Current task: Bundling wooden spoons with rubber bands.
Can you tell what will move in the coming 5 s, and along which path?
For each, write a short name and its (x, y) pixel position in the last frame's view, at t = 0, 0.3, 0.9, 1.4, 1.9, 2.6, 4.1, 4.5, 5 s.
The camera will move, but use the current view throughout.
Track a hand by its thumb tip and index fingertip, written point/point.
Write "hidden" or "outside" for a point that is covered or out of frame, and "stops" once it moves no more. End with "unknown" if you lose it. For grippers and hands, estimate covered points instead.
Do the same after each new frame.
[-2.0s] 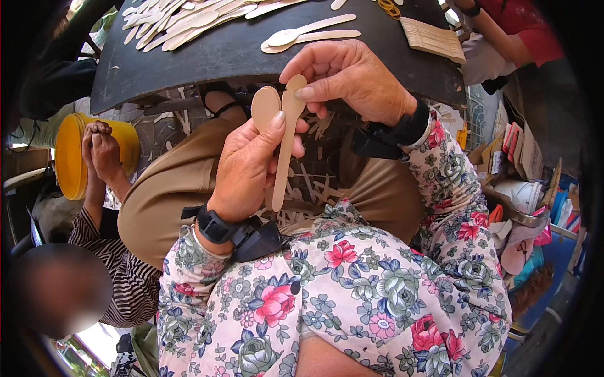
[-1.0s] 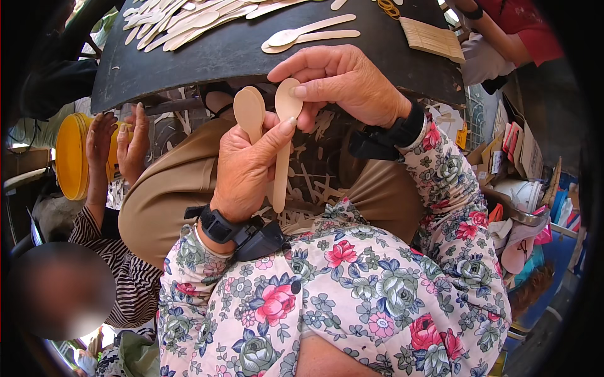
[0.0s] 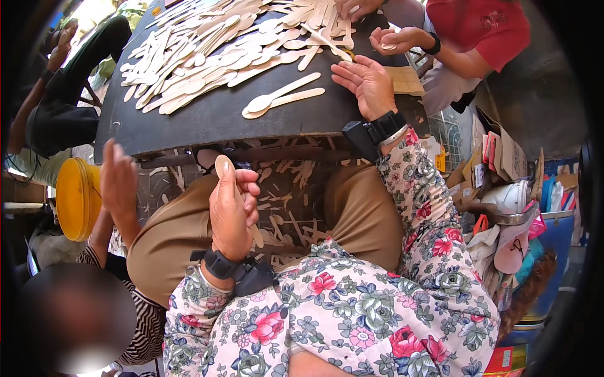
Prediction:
stack of wooden spoons: (238, 196) (240, 199) (236, 195) (231, 193) (216, 189) (224, 189) (221, 179) stops
notched wooden spoon: (327, 43) (325, 55) stops
cracked wooden spoon: (285, 100) (285, 100) (277, 97) (257, 140) (241, 168) (221, 179) hidden hidden hidden
plain wooden spoon: (283, 90) (283, 90) (275, 95) (253, 139) (239, 156) (219, 176) hidden hidden hidden
left hand: (227, 166)/(251, 176) (229, 164)/(254, 175) (229, 163)/(253, 173) (225, 165)/(243, 170) (227, 157)/(230, 160) (236, 158)/(242, 165) (216, 156)/(230, 175) (207, 154)/(232, 168) (209, 154)/(208, 151)
right hand: (351, 60)/(351, 57) (298, 99)/(300, 75) (301, 102)/(302, 100) (284, 155)/(265, 147) (268, 168)/(259, 167) (258, 190)/(251, 180) (242, 206)/(250, 205) (248, 198)/(250, 201) (253, 199)/(248, 186)

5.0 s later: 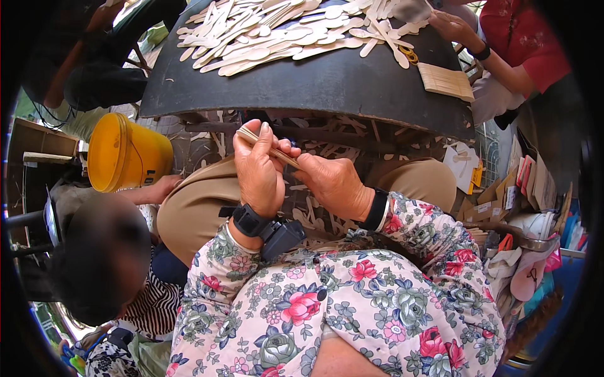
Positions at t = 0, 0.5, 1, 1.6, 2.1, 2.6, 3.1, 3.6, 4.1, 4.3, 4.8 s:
stack of wooden spoons: (271, 151) (261, 170) (270, 182) (277, 183) (264, 178) (290, 185) (292, 189) (296, 190) (298, 189) (302, 188) (300, 182)
wooden spoon with dark marks: hidden hidden hidden (330, 11) (315, 113) (328, 136) (330, 144) (331, 152) (333, 150) (331, 154) (315, 172)
left hand: (263, 124)/(261, 121) (236, 125)/(251, 134) (257, 138)/(270, 146) (268, 139)/(283, 148) (257, 135)/(270, 141) (315, 166)/(317, 160) (313, 165)/(319, 161) (322, 172)/(322, 168) (322, 178)/(321, 171) (329, 182)/(326, 167) (324, 174)/(326, 166)
right hand: (300, 175)/(298, 162) (297, 76)/(306, 63) (334, 44)/(320, 32) (353, 18)/(355, 17) (339, 106)/(339, 98) (335, 103)/(333, 119) (338, 98)/(335, 111) (336, 110)/(327, 101) (340, 118)/(325, 92) (332, 129)/(324, 104) (303, 165)/(313, 139)

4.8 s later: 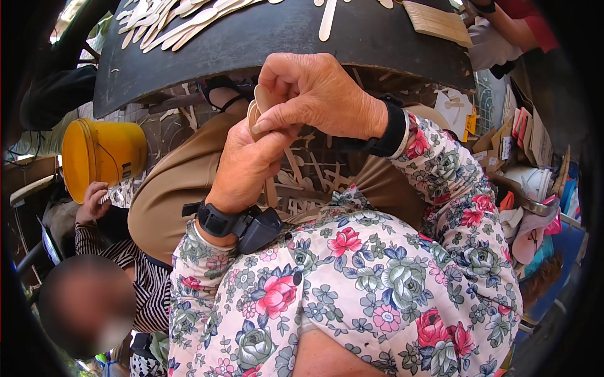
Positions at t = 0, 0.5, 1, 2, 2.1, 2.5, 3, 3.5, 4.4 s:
stack of wooden spoons: (263, 146) (269, 166) (257, 150) (260, 151) (258, 148) (250, 145) (249, 144) (241, 141) (234, 132)
wooden spoon with dark marks: (278, 132) (287, 143) (282, 135) hidden hidden hidden hidden hidden hidden
pale wooden spoon: (329, 13) (329, 13) (329, 13) (329, 13) (329, 13) outside (345, 4) (330, 19) (252, 121)
left hand: (289, 133)/(291, 124) (275, 129)/(290, 124) (256, 112)/(279, 110) (281, 111)/(280, 130) (277, 109)/(276, 131) (264, 105)/(262, 123) (264, 104)/(263, 122) (255, 104)/(254, 112) (235, 96)/(239, 94)
right hand: (262, 126)/(271, 95) (261, 88)/(270, 102) (267, 79)/(277, 90) (264, 84)/(273, 69) (285, 50)/(294, 38) (339, 28)/(342, 22) (359, 27)/(364, 23) (349, 43)/(337, 36) (299, 140)/(285, 133)

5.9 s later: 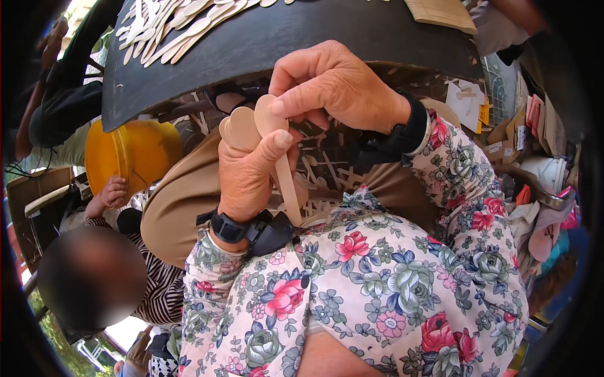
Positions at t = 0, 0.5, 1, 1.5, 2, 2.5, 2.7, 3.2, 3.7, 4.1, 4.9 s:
stack of wooden spoons: (253, 151) (254, 163) (262, 163) (265, 162) (240, 154) (217, 149) (215, 148) (195, 148) (209, 149) (220, 148) (202, 134)
pale wooden spoon: (281, 160) (317, 79) outside outside outside outside outside outside outside outside hidden
few wooden spoons: hidden hidden hidden outside outside (249, 105) (245, 105) (263, 109) (284, 73) (276, 72) (272, 76)
left hand: (278, 126)/(286, 125) (270, 121)/(282, 132) (281, 124)/(291, 132) (285, 123)/(296, 133) (254, 115)/(264, 120) (222, 105)/(221, 113) (212, 105)/(212, 114) (181, 111)/(191, 105) (170, 109)/(188, 102) (212, 109)/(230, 95) (235, 103)/(231, 102)
right hand: (274, 102)/(279, 109) (302, 22)/(303, 30) outside outside (315, 4)/(318, 16) (289, 117)/(292, 121) (292, 113)/(294, 116) (307, 106)/(304, 108) (317, 76)/(313, 83) (312, 75)/(309, 81) (306, 72)/(307, 88)

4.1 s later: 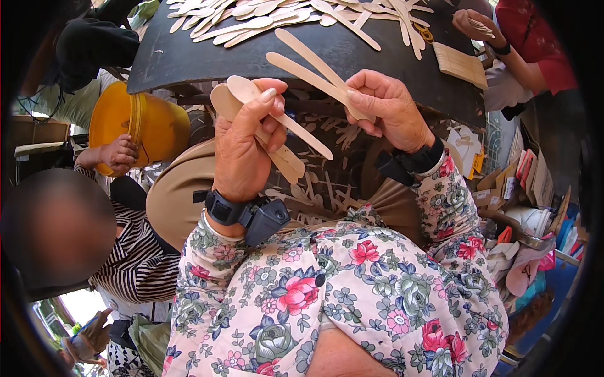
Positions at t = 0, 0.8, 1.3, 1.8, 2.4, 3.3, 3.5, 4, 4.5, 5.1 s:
stack of wooden spoons: (257, 132) (242, 114) (286, 131) (288, 137) (296, 148) (286, 143) (281, 141) (268, 138) (274, 135) (284, 136)
few wooden spoons: (321, 79) (315, 82) (309, 113) (316, 124) (325, 146) (401, 47) (393, 74) hidden hidden hidden
smooth wooden spoon: hidden hidden hidden hidden hidden (390, 32) (390, 32) (390, 32) (395, 44) (334, 97)
left hand: (262, 92)/(280, 86) (283, 94)/(277, 93) (309, 122)/(309, 100) (326, 135)/(318, 140) (324, 132)/(328, 135) (310, 116)/(318, 127) (303, 115)/(311, 122) (287, 110)/(295, 112) (293, 107)/(300, 112) (310, 109)/(312, 109)
right hand: (353, 91)/(346, 96) (347, 87)/(341, 102) (333, 101)/(328, 120) (337, 99)/(334, 103) (342, 97)/(336, 105) (404, 10)/(408, 12) (393, 35)/(390, 20) (365, 59)/(362, 55) (389, 36)/(397, 31) (337, 106)/(328, 92)

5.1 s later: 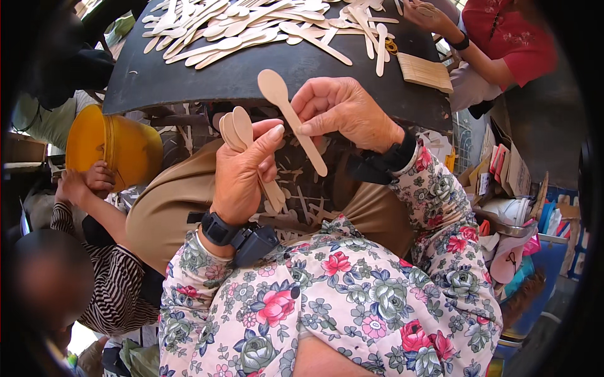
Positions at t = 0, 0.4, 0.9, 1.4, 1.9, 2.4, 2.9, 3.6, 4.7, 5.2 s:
stack of wooden spoons: (252, 157) (245, 159) (244, 161) (242, 161) (270, 171) (265, 166) (270, 164) (260, 159) (254, 162) (259, 156)
smooth wooden spoon: (293, 121) (250, 154) (232, 155) (239, 153) (283, 156) (285, 162) hidden hidden hidden hidden
light wooden spoon: (316, 42) (311, 38) (293, 59) (238, 144) (283, 155) (284, 160) hidden hidden hidden hidden
thin wooden spoon: hidden hidden hidden hidden hidden hidden hidden hidden (295, 40) (270, 131)
pair of wooden spoons: hidden hidden hidden hidden hidden hidden hidden hidden (290, 53) (307, 51)
left hand: (275, 130)/(278, 129) (250, 133)/(261, 141) (251, 121)/(250, 139) (247, 122)/(250, 138) (285, 139)/(294, 160) (262, 125)/(285, 157) (301, 149)/(292, 160) (290, 149)/(286, 159) (281, 139)/(273, 156) (273, 145)/(267, 124)
right hand: (301, 125)/(292, 112) (332, 52)/(335, 53) (324, 78)/(325, 76) (285, 163)/(280, 152) (284, 116)/(270, 107) (288, 112)/(285, 114) (277, 132)/(260, 118) (250, 132)/(243, 127) (332, 46)/(325, 43) (288, 125)/(286, 119)

